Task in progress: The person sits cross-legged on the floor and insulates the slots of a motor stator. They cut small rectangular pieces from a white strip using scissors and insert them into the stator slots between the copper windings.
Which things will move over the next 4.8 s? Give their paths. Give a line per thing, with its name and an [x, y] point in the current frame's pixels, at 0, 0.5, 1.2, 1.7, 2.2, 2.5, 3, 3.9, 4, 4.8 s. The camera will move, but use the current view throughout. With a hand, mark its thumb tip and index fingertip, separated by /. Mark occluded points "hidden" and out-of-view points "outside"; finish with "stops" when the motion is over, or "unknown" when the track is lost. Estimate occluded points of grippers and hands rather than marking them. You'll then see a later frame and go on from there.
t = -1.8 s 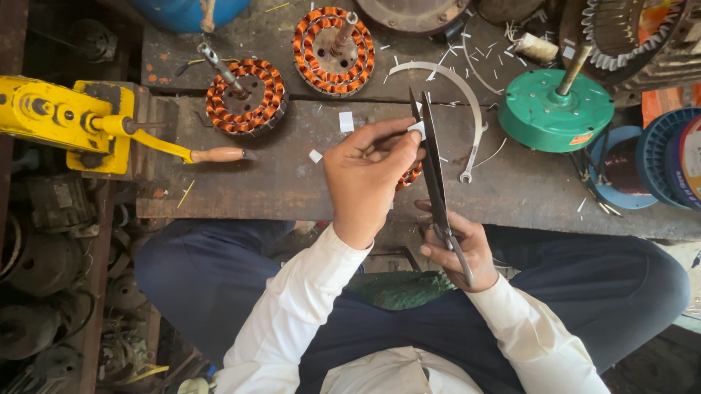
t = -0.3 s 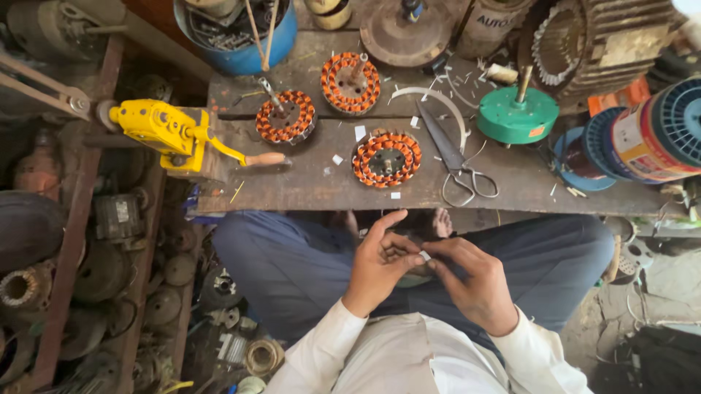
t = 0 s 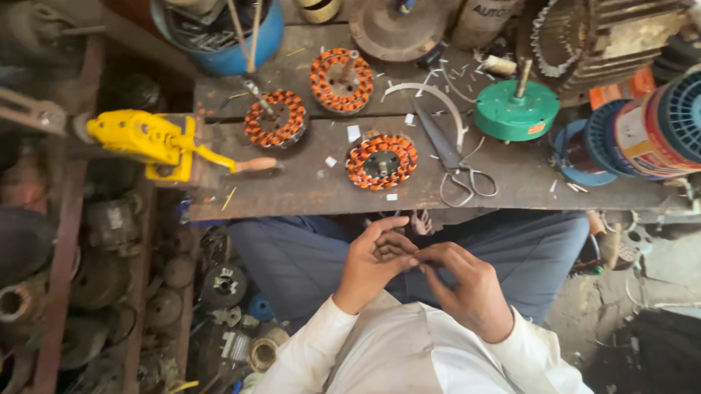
small white insulation piece: [416, 255] [415, 248] [401, 209] [394, 197] [405, 204] [400, 204] [400, 202] [388, 211] [388, 211] [397, 146]
left hand: [412, 262]/[405, 221] [406, 249]/[411, 242] [393, 209]/[390, 207] [386, 192]/[383, 194] [400, 218]/[395, 205] [400, 213]/[396, 203] [394, 211]/[394, 200] [383, 210]/[379, 208] [382, 210]/[377, 207] [384, 156]/[370, 134]
right hand: [425, 267]/[422, 254] [424, 262]/[418, 251] [403, 216]/[409, 199] [396, 204]/[399, 194] [415, 208]/[418, 201] [410, 207]/[408, 194] [411, 208]/[403, 195] [396, 219]/[398, 205] [396, 216]/[397, 204] [407, 153]/[406, 140]

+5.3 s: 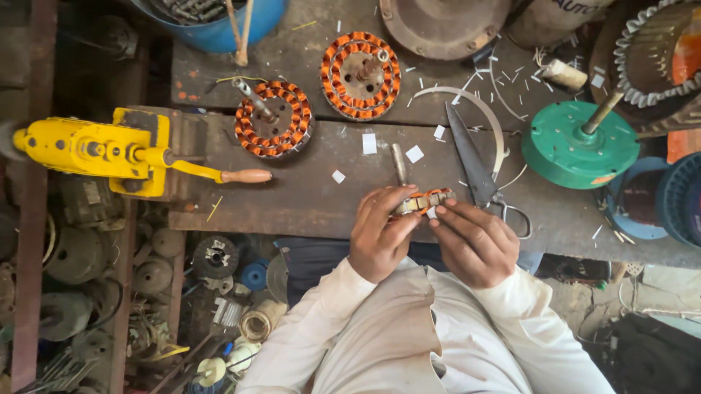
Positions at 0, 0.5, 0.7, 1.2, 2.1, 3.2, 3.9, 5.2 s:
copper-wound stator with shaft: [422, 202] [426, 204] [427, 203] [427, 202] [429, 203] [430, 202] [418, 212] [411, 216]
left hand: [419, 217]/[414, 211] [421, 219]/[418, 213] [418, 219]/[423, 211] [418, 219]/[426, 208] [426, 217]/[429, 207] [423, 216]/[430, 207] [430, 228]/[410, 220] [414, 233]/[398, 198]
right hand: [439, 220]/[437, 220] [446, 223]/[446, 220] [448, 217]/[451, 214] [448, 218]/[444, 218] [451, 218]/[447, 208] [458, 223]/[445, 207] [431, 234]/[442, 214] [424, 231]/[438, 199]

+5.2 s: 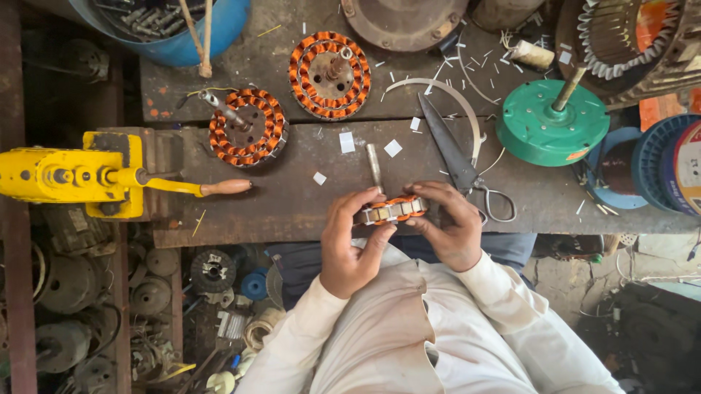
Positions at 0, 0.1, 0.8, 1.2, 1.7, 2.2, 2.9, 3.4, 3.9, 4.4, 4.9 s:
large metal scissors: [462, 173] [462, 173] [462, 173] [462, 173] [462, 173] [462, 173] [462, 173] [462, 180] [490, 222] [496, 221] [474, 224]
copper-wound stator with shaft: [392, 209] [391, 212] [384, 213] [381, 210] [380, 207] [383, 198] [403, 215] [423, 188] stops
long white insulation strip: [459, 96] [459, 96] [459, 96] [459, 96] [459, 96] [459, 96] [459, 96] [459, 96] [459, 96] [461, 97] [524, 74]
left hand: [393, 225]/[372, 192] [394, 228]/[373, 194] [407, 247]/[391, 222] [409, 252]/[400, 229] [406, 256]/[401, 213] [419, 253]/[403, 212] [424, 207]/[398, 178] [390, 95]/[375, 75] [381, 59]/[379, 54] [384, 87]/[386, 65] [433, 77]/[415, 75]
right hand: [405, 222]/[416, 189] [405, 224]/[416, 192] [411, 236]/[422, 215] [423, 247]/[418, 227] [421, 241]/[419, 229] [422, 236]/[424, 225] [474, 178]/[479, 168] [476, 221]/[487, 180] [497, 271]/[502, 221] [529, 255]/[477, 225] [504, 277]/[461, 232]

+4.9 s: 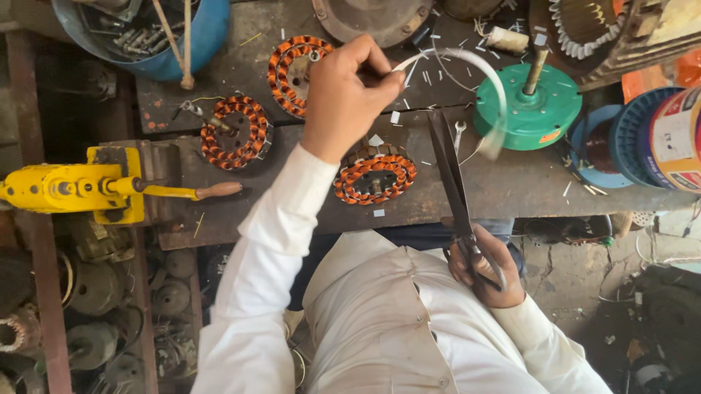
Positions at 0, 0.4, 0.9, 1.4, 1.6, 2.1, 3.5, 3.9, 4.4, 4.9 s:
large metal scissors: [460, 213] [441, 199] [431, 203] [430, 199] [429, 194] [431, 180] [436, 179] [450, 173] [432, 164] [427, 165]
long white insulation strip: [485, 67] [488, 104] [480, 119] [483, 100] [387, 129] stops
small white insulation piece: hidden hidden hidden [399, 138] [392, 133] [393, 113] [404, 106] [340, 129] [339, 167] [400, 243]
left hand: [398, 78]/[380, 78] [388, 127]/[391, 107] [395, 148]/[391, 132] [394, 146]/[389, 133] [385, 139]/[381, 126] [384, 121]/[382, 107] [399, 114]/[398, 95] [341, 133]/[346, 115] [333, 173]/[330, 162] [393, 246]/[392, 237]
right hand: [485, 262]/[447, 222] [443, 260]/[425, 207] [427, 265]/[417, 213] [420, 255]/[413, 209] [421, 252]/[414, 206] [427, 241]/[419, 191] [429, 233]/[423, 191] [456, 212]/[481, 172] [447, 197]/[451, 165] [404, 253]/[407, 238]

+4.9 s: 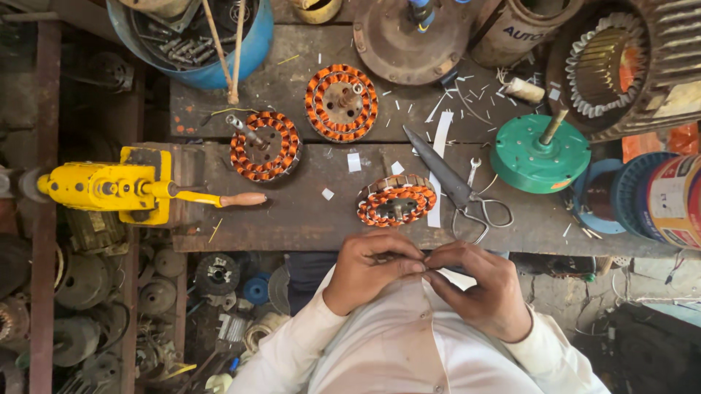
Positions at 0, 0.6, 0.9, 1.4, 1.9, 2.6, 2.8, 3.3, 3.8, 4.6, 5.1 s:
copper-wound stator with shaft: [396, 201] [396, 201] [396, 201] [396, 201] [396, 201] [396, 201] [396, 201] [396, 201] [355, 218] [353, 213] [351, 214]
small white insulation piece: [425, 265] [414, 261] [414, 276] [431, 288] [418, 281] [420, 264] [419, 263] [433, 177] [386, 249] hidden hidden
left hand: [417, 268]/[416, 258] [405, 257]/[404, 255] [406, 272]/[400, 270] [422, 294]/[414, 275] [411, 281]/[413, 271] [415, 260]/[413, 257] [413, 259]/[416, 250] [399, 221]/[398, 211] [358, 226]/[341, 203] [349, 219]/[348, 194] [351, 218]/[340, 202]
right hand: [428, 275]/[435, 261] [419, 263]/[425, 253] [423, 280]/[424, 271] [435, 287]/[444, 280] [428, 293]/[426, 286] [425, 268]/[429, 261] [421, 275]/[429, 267] [439, 175]/[437, 166] [397, 250]/[389, 242] [385, 226]/[374, 208] [389, 228]/[371, 210]

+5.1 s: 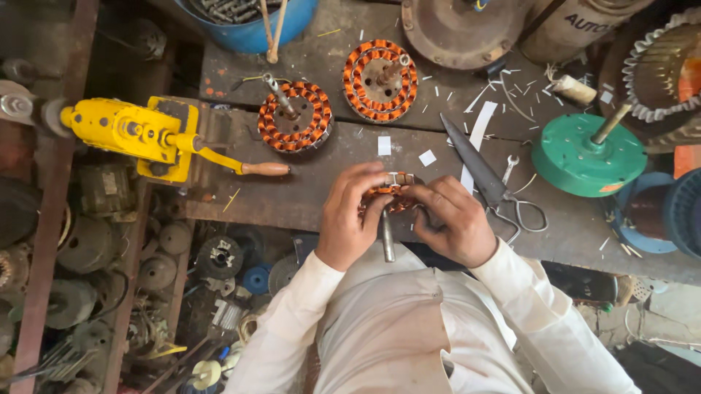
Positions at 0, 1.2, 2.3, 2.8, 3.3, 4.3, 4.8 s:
copper-wound stator with shaft: [388, 190] [398, 205] [406, 204] [406, 203] [399, 206] [400, 206] [412, 189]
left hand: [386, 195]/[380, 175] [387, 224]/[393, 221] [396, 225]/[404, 218] [399, 221]/[402, 218] [398, 212]/[405, 187] [396, 218]/[404, 192] [404, 224]/[385, 170]
right hand: [422, 213]/[409, 189] [415, 233]/[415, 222] [425, 227]/[424, 216] [430, 228]/[419, 210] [413, 221]/[421, 193] [413, 210]/[421, 196] [408, 233]/[423, 192]

